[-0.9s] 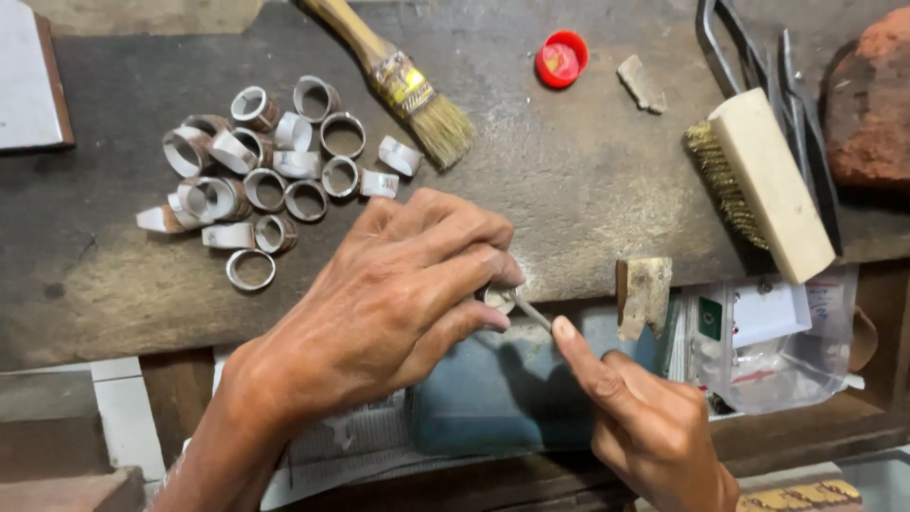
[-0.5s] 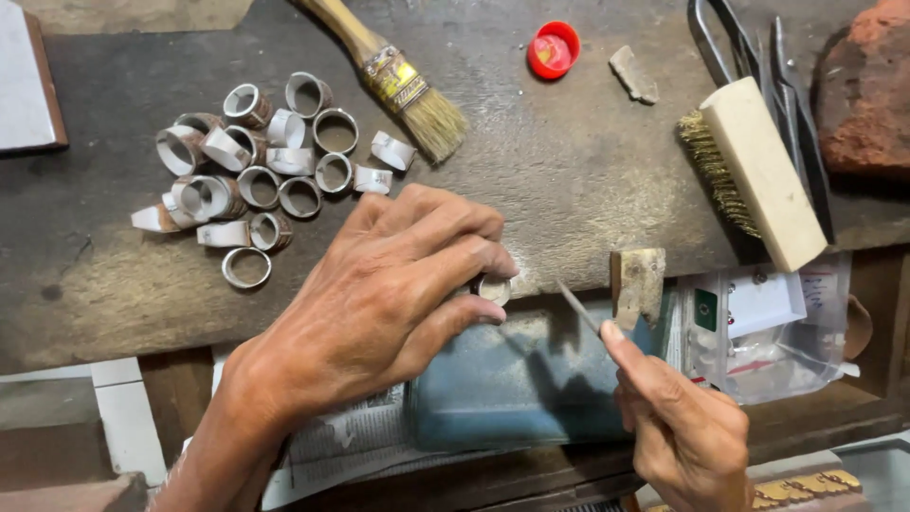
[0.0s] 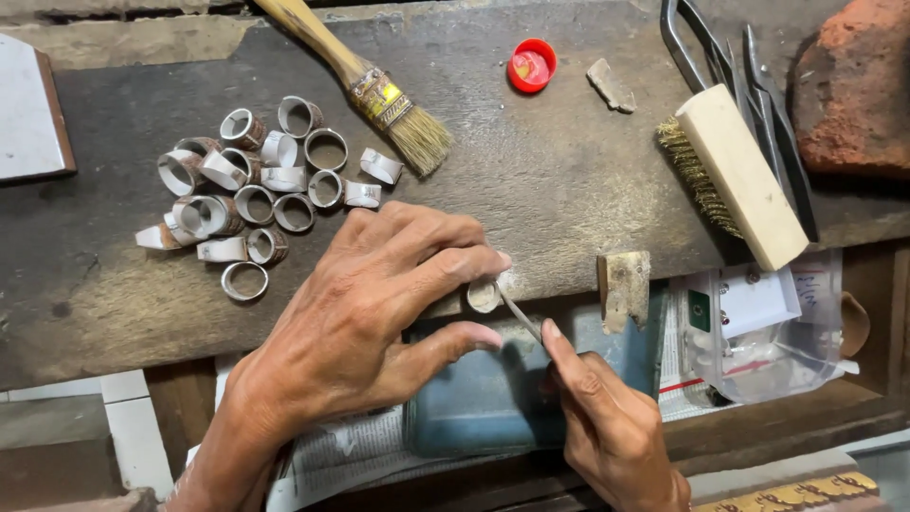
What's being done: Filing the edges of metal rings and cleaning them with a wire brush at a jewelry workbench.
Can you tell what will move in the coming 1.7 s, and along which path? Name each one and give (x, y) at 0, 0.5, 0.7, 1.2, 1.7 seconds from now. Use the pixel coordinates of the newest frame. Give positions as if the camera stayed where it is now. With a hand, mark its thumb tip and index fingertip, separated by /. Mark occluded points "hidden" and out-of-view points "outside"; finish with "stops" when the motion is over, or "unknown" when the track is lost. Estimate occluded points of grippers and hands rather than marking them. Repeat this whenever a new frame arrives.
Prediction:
silver metal ring: (483, 294) (479, 299) (483, 299) (479, 297) (561, 383)
thin metal file: (520, 314) (508, 317) (514, 324) (509, 306) (569, 342)
left hand: (501, 334)/(500, 267) (491, 311)/(484, 275) (489, 310)/(483, 275) (493, 309)/(479, 277) (566, 418)/(560, 371)
right hand: (563, 381)/(556, 334) (563, 380)/(541, 338) (582, 384)/(542, 345) (581, 365)/(543, 324) (573, 390)/(568, 379)

